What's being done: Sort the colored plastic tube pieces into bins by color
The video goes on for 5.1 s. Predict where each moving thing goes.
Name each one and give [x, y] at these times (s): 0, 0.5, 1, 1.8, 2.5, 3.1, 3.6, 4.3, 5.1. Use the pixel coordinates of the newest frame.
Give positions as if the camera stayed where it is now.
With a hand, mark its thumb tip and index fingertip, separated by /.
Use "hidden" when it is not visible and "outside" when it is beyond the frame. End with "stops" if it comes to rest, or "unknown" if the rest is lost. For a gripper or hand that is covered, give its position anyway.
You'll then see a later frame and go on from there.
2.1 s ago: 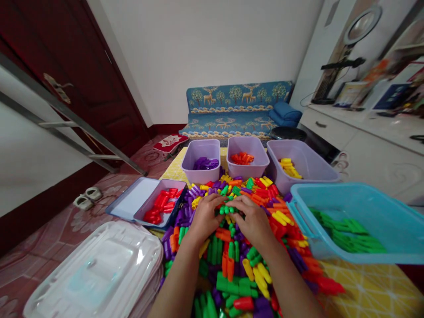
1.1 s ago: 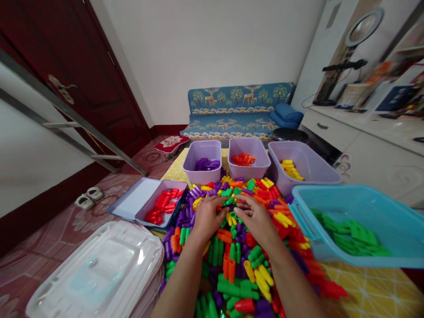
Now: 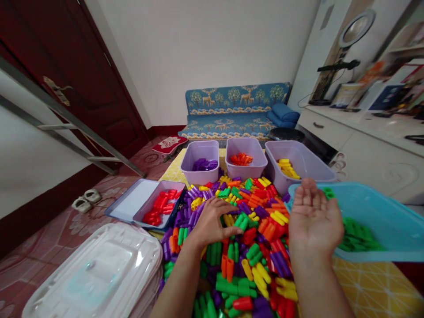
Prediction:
orange tube piece: [256, 201] [255, 201] [246, 199] hidden hidden hidden hidden hidden hidden
left hand: [244, 233]/[240, 211] [227, 211]/[230, 211] [226, 208]/[229, 205] [226, 209]/[231, 207] [226, 209]/[230, 207] [227, 209]/[230, 208] [227, 210]/[231, 208] [226, 209]/[231, 207] [230, 208]/[231, 201]
right hand: [332, 197]/[322, 192] [253, 203]/[252, 190] [251, 198]/[248, 192] [246, 201]/[245, 190] [245, 203]/[245, 208] [246, 226]/[240, 218] [253, 197]/[254, 185] [256, 217]/[244, 200] [237, 200]/[238, 193]

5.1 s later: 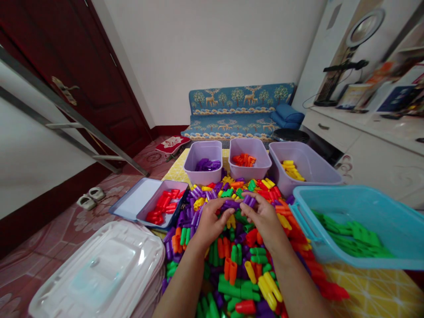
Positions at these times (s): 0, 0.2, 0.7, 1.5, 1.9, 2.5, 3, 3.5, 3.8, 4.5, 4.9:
purple tube piece: [230, 205] [223, 200] [204, 167] hidden hidden hidden hidden hidden hidden hidden hidden
purple tube piece: [250, 202] [249, 203] [242, 211] hidden hidden hidden hidden hidden hidden hidden hidden
yellow tube piece: hidden hidden hidden hidden hidden [237, 199] [232, 203] [234, 208] [246, 215] [290, 166] hidden
left hand: [234, 209]/[235, 202] [228, 203]/[227, 194] [212, 173]/[204, 161] [238, 214]/[236, 201] [237, 213]/[234, 200] [242, 219]/[235, 195] [227, 206]/[229, 202] [228, 208]/[231, 206] [231, 209]/[234, 208] [247, 245]/[245, 213] [235, 215]/[237, 209]
right hand: [241, 202]/[242, 195] [241, 204]/[240, 199] [238, 214]/[235, 204] [275, 224]/[260, 207] [280, 228]/[259, 208] [246, 216]/[237, 195] [237, 219]/[235, 198] [236, 213]/[230, 200] [251, 218]/[240, 210] [255, 212]/[252, 203] [248, 220]/[243, 211]

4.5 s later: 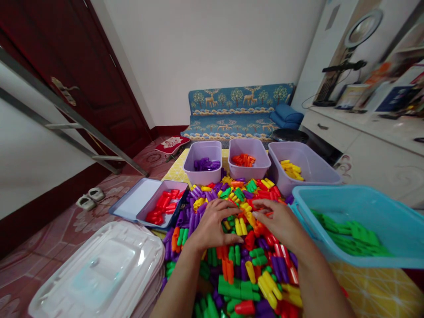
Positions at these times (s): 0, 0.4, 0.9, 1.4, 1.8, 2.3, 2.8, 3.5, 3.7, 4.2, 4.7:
yellow tube piece: [246, 209] [240, 212] [243, 221] [290, 168] hidden hidden hidden hidden hidden hidden hidden
orange tube piece: hidden hidden hidden hidden hidden hidden [238, 212] [243, 221] [255, 234] [255, 155] hidden
left hand: [246, 244]/[244, 213] [234, 215]/[237, 208] [220, 202]/[223, 203] [228, 210]/[230, 205] [235, 216]/[234, 204] [223, 203]/[223, 212] [225, 204]/[227, 208] [229, 208]/[231, 206] [229, 208]/[231, 206] [227, 208]/[230, 207] [215, 203]/[208, 194]
right hand: [254, 212]/[251, 203] [247, 219]/[242, 210] [244, 214]/[239, 210] [269, 193]/[270, 183] [245, 215]/[241, 203] [239, 219]/[232, 208] [240, 217]/[234, 207] [245, 215]/[239, 209] [254, 225]/[245, 226] [267, 193]/[270, 180] [245, 217]/[242, 202]

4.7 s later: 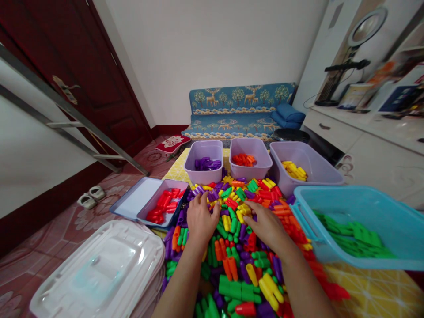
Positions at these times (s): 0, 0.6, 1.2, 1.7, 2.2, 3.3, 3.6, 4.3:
red tube piece: hidden hidden hidden hidden hidden [234, 217] [231, 210] [173, 188]
left hand: [216, 203]/[209, 193] [231, 215]/[234, 200] [236, 214]/[239, 205] [236, 213]/[237, 203] [235, 211]/[238, 202] [226, 229]/[231, 206] [229, 215]/[233, 202] [177, 189]/[173, 189]
right hand: [246, 216]/[243, 202] [238, 220]/[233, 200] [237, 212]/[239, 192] [241, 206]/[240, 201] [243, 210]/[240, 197] [243, 225]/[233, 212] [235, 217]/[232, 205] [245, 202]/[243, 205]

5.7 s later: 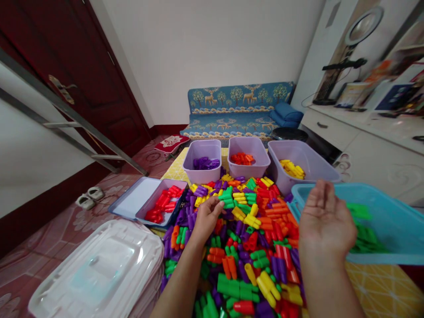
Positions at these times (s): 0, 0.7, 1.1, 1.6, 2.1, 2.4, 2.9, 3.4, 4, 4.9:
green tube piece: [227, 201] [240, 210] [360, 226] hidden hidden hidden hidden hidden hidden hidden
green tube piece: hidden hidden [243, 209] [243, 209] [234, 203] [242, 201] [310, 186] hidden hidden hidden
yellow tube piece: hidden hidden hidden hidden [238, 231] [238, 231] [238, 231] [238, 231] [235, 210] [294, 166]
left hand: [227, 202]/[223, 208] [233, 210]/[232, 212] [225, 203]/[226, 200] [238, 219]/[229, 196] [228, 207]/[223, 191] [218, 197]/[218, 190] [227, 203]/[222, 193] [219, 233]/[221, 224] [229, 211]/[229, 195] [233, 211]/[234, 200]
right hand: [341, 196]/[336, 195] [239, 212]/[237, 206] [333, 195]/[314, 186] [245, 213]/[242, 192] [235, 208]/[237, 198] [242, 201]/[247, 195] [309, 187]/[309, 187] [294, 187]/[282, 185] [233, 217]/[232, 203] [284, 186]/[286, 176]

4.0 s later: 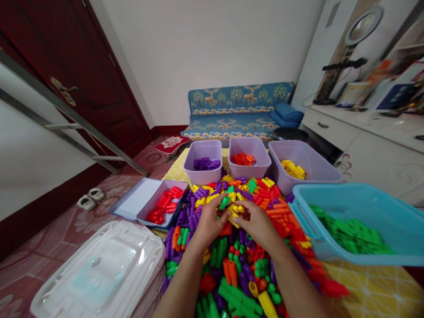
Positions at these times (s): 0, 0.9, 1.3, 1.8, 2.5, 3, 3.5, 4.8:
yellow tube piece: [237, 210] [295, 166] hidden hidden hidden hidden hidden hidden
yellow tube piece: hidden [241, 216] [240, 216] [237, 213] [295, 168] hidden hidden hidden
red tube piece: hidden hidden hidden hidden hidden hidden [245, 211] [236, 209]
left hand: [230, 212]/[230, 195] [234, 212]/[235, 200] [236, 212]/[234, 199] [231, 213]/[235, 202] [228, 208]/[229, 196] [227, 205]/[228, 200] [225, 215]/[223, 217] [238, 213]/[237, 201]
right hand: [234, 217]/[233, 203] [286, 187]/[287, 176] [243, 218]/[241, 202] [243, 216]/[236, 205] [284, 188]/[290, 176] [252, 205]/[252, 192] [243, 214]/[244, 209] [239, 209]/[237, 206]

